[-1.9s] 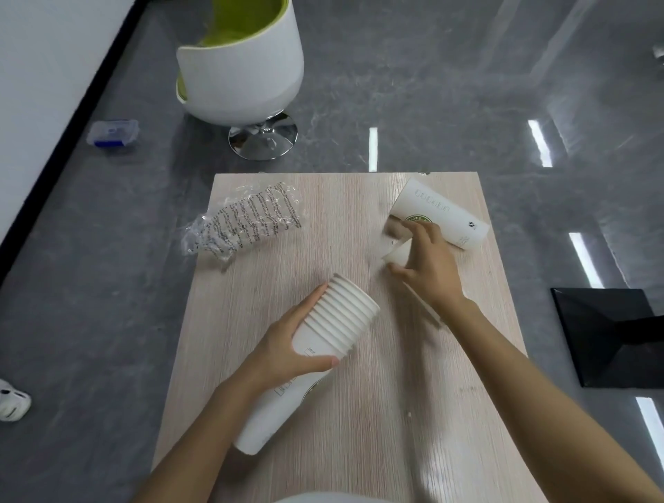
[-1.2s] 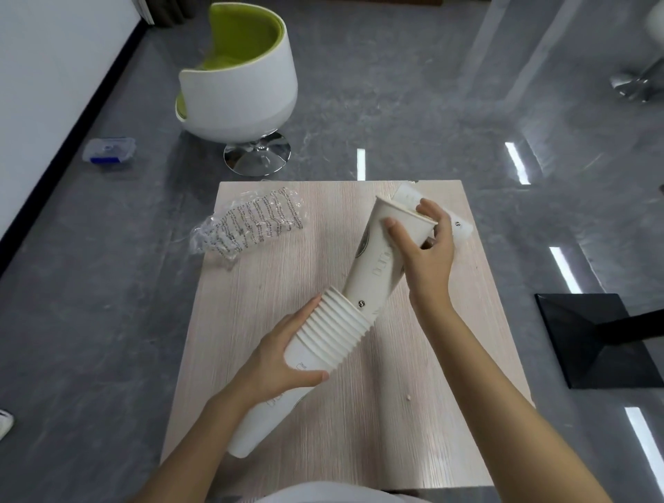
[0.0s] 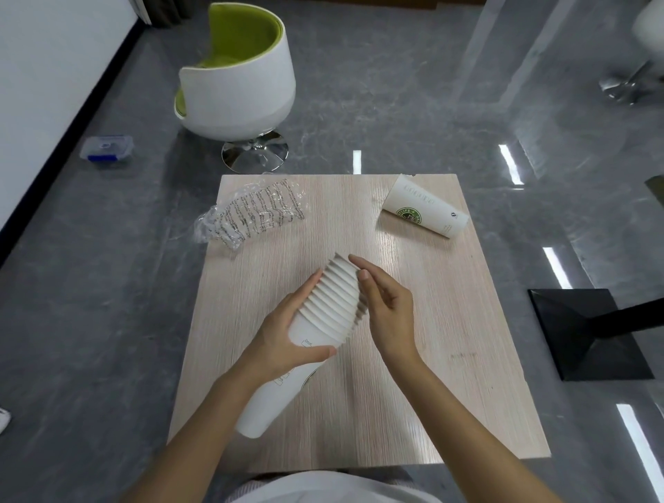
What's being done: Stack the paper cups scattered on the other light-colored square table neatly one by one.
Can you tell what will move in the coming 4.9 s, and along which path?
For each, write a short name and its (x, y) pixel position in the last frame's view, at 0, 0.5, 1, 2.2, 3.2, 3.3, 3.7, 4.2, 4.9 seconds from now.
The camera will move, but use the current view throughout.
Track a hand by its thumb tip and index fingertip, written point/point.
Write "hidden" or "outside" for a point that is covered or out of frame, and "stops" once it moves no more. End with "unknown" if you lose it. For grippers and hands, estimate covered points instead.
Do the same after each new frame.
stack of white paper cups: (303, 347) (306, 340) (316, 318) (318, 298) (303, 337) (303, 340) (304, 346) (308, 342) (317, 299)
white paper cup with green logo: (424, 208) (424, 208) (424, 208) (425, 213) (385, 220) (379, 231) (360, 259) (352, 262) hidden
left hand: (337, 351)/(321, 272) (346, 343)/(330, 262) (353, 314)/(335, 242) (345, 289)/(330, 230) (337, 337)/(321, 261) (337, 342)/(321, 264) (339, 350)/(320, 267) (342, 346)/(321, 264) (340, 316)/(303, 234)
right hand: (361, 271)/(350, 258) (363, 272)/(355, 260) (388, 230)/(377, 223) (391, 215)/(391, 182) (388, 202)/(421, 175) (379, 214)/(413, 187) (362, 257)/(387, 233) (364, 263)/(351, 246) (321, 286)/(366, 227)

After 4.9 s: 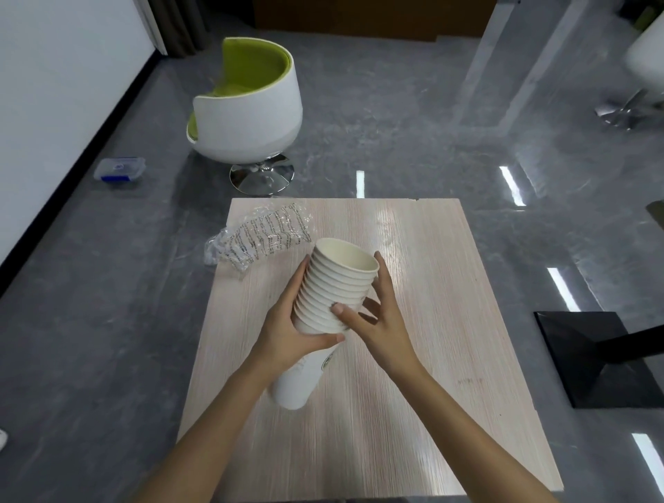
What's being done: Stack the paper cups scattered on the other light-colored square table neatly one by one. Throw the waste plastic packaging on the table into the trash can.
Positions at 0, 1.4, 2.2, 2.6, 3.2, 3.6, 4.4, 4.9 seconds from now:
stack of white paper cups: (324, 322) (332, 211) (332, 211) (332, 211) (332, 211) (332, 211) (332, 211) hidden
clear printed plastic packaging: (260, 235) (260, 235) (260, 235) (268, 230) (265, 246) (265, 277) (559, 432) outside
left hand: (347, 339)/(311, 258) (341, 237)/(315, 186) (264, 240)/(272, 230) (259, 238)/(257, 218) (244, 258)/(264, 231) (237, 279)/(250, 272) (517, 416)/(561, 436) outside
right hand: (329, 309)/(373, 251) (324, 221)/(360, 172) (323, 307)/(314, 290) (301, 338)/(299, 310) (301, 339)/(299, 312) (302, 334)/(299, 315) outside outside

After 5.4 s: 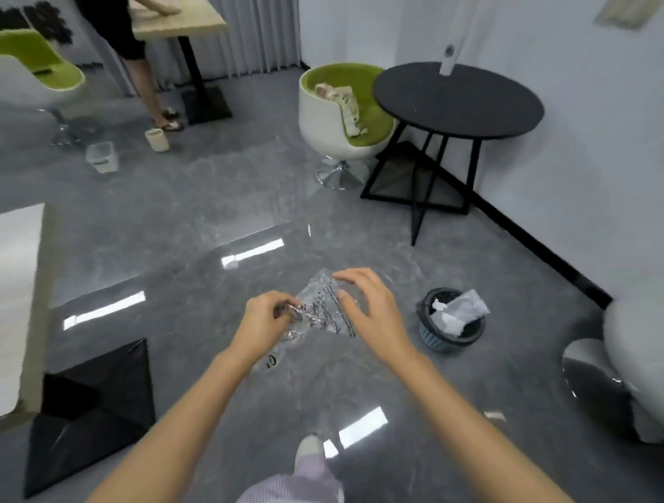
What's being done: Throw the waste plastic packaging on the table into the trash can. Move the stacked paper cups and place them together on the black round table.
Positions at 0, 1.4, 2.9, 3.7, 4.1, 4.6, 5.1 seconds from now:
clear printed plastic packaging: (313, 309) (468, 243) (460, 281) (459, 285) (459, 285) hidden hidden
left hand: (284, 315)/(297, 309) (456, 244)/(468, 238) (452, 272)/(455, 275) (531, 208)/(531, 215) (545, 253)/(541, 258) outside/(559, 492) unknown
right hand: (342, 291)/(334, 277) (478, 264)/(480, 258) (469, 288)/(465, 283) (556, 219)/(550, 216) (561, 279)/(553, 273) outside unknown

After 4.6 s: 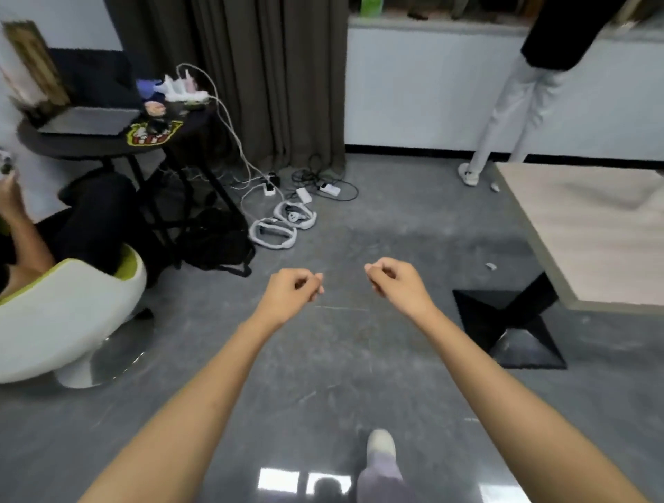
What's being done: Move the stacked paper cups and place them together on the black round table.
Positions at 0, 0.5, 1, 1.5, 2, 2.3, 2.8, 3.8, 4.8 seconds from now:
stack of white paper cups: (655, 202) (655, 202) (655, 202) (655, 202) (655, 202) outside outside outside outside
left hand: (320, 277)/(321, 298) (480, 196)/(483, 207) (537, 166)/(544, 166) (597, 162)/(599, 162) outside outside outside outside outside
right hand: (365, 267)/(371, 284) (550, 212)/(542, 216) (598, 184)/(586, 183) (647, 188)/(636, 185) outside outside outside outside outside

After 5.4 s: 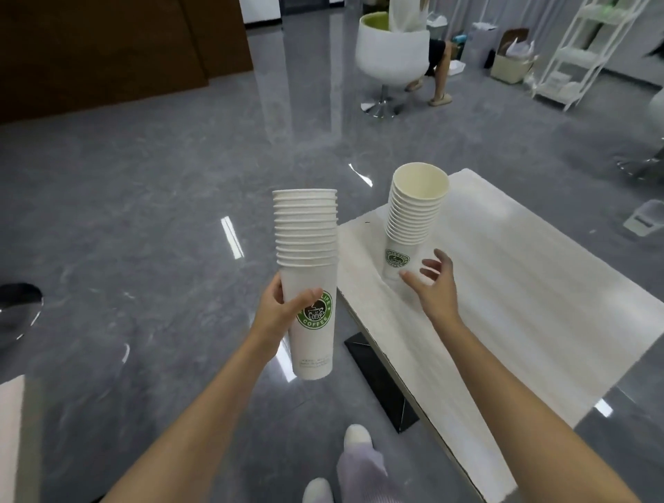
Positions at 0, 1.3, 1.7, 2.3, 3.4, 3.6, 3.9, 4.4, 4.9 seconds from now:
stack of white paper cups: (308, 283) (459, 312) outside hidden hidden hidden hidden hidden hidden
stack of white paper cups: (410, 221) (579, 374) outside hidden hidden hidden hidden hidden hidden
left hand: (321, 296)/(311, 275) (463, 328)/(466, 299) outside unknown
right hand: (400, 272)/(431, 252) (546, 377)/(593, 353) outside unknown

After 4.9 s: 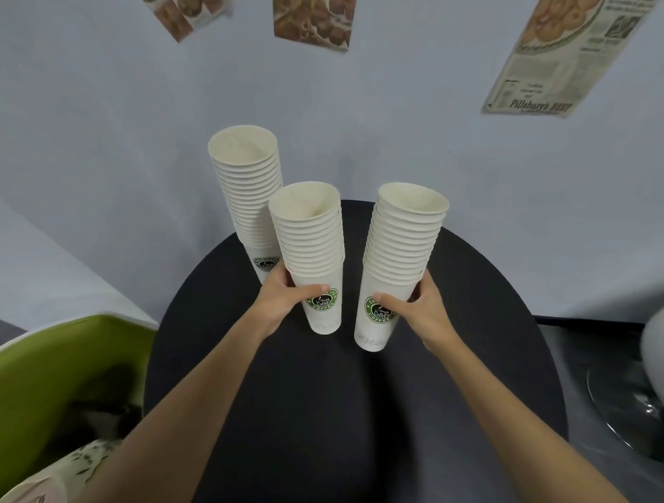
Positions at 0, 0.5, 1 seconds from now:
stack of white paper cups: (313, 257) (325, 233) (322, 229)
stack of white paper cups: (395, 265) (391, 230) (380, 232)
left hand: (329, 292)/(315, 257) (339, 268)/(322, 238) (334, 262)/(320, 235)
right hand: (375, 298)/(394, 261) (372, 267)/(391, 233) (362, 269)/(379, 233)

